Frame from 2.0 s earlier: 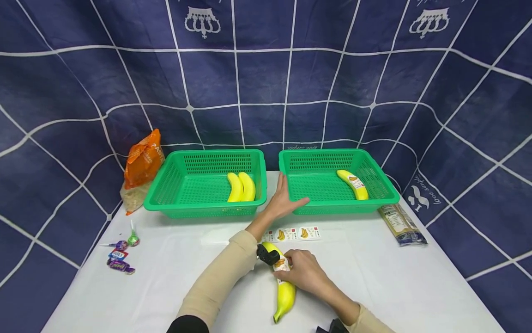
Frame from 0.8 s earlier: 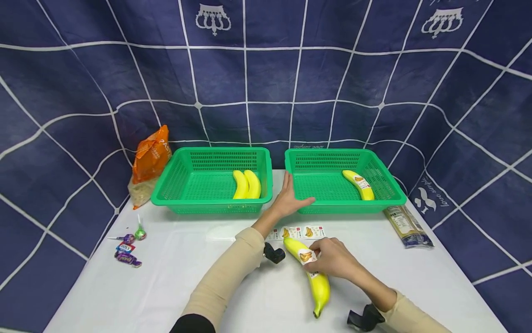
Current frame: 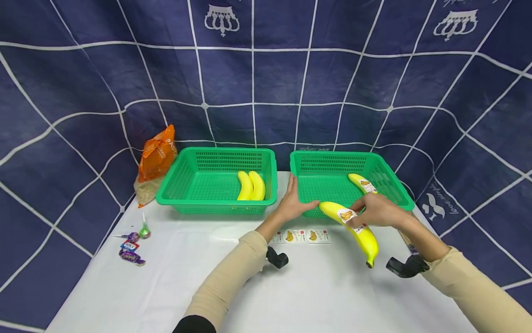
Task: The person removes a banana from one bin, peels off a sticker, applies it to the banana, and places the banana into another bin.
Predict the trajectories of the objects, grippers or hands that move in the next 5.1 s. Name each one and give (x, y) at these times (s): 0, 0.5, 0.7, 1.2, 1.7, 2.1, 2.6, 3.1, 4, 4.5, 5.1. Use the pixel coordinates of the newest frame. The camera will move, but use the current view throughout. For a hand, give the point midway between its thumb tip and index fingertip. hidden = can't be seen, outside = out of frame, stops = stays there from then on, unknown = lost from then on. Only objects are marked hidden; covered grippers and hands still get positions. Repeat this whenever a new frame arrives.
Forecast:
yellow banana with label: (356, 228) (361, 186) (359, 180) (359, 180) (359, 186) (352, 184) (352, 184) (350, 184) (355, 189) stops
right hand: (348, 221) (355, 183) (354, 176) (355, 176) (358, 186) (355, 189) (356, 188) (356, 188) (352, 179) stops

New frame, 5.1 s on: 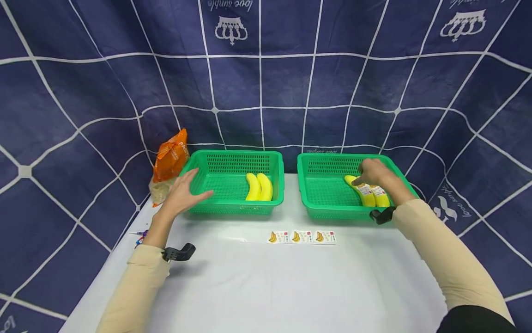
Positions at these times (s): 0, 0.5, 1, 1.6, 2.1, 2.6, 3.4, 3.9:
left hand: (200, 180) (181, 186) stops
right hand: (355, 178) (351, 183) (347, 184) (315, 176) (282, 174) (259, 175) (252, 176) (250, 180)

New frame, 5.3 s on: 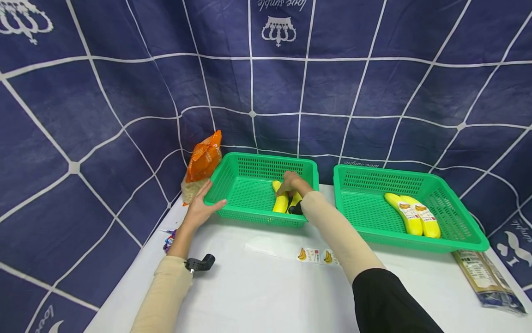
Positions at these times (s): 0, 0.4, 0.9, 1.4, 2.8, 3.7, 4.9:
yellow banana: (282, 197) (283, 195) (289, 185) (306, 183) (344, 279) (341, 305) (342, 306)
right hand: (278, 192) (280, 188) (286, 177) (302, 173) (336, 263) (333, 292) (334, 292)

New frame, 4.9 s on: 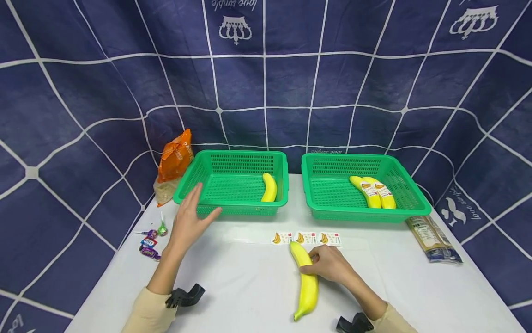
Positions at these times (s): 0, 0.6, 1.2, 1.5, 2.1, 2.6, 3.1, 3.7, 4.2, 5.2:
left hand: (205, 197) (263, 243) (267, 251) stops
right hand: (302, 270) (301, 270) (302, 272) (301, 270) (302, 270) (298, 255) (282, 242) (273, 238) (273, 238) (280, 234)

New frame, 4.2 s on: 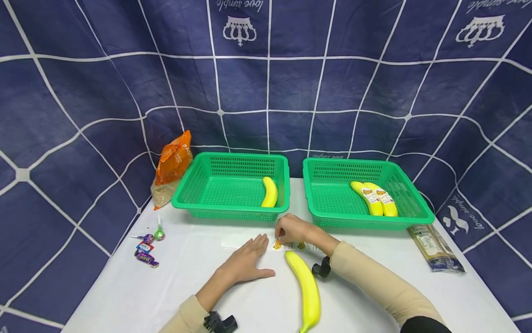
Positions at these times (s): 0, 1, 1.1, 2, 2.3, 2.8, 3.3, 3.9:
white sticker with banana picture: (280, 244) (287, 245) (287, 245) (302, 248) (308, 251) (311, 261) (310, 273) (309, 275)
left hand: (269, 260) (269, 259) (268, 259) (268, 255) (280, 256) (299, 278) stops
right hand: (274, 244) (282, 240) (283, 239) (302, 243) (308, 246) (312, 255) (311, 269) (311, 272)

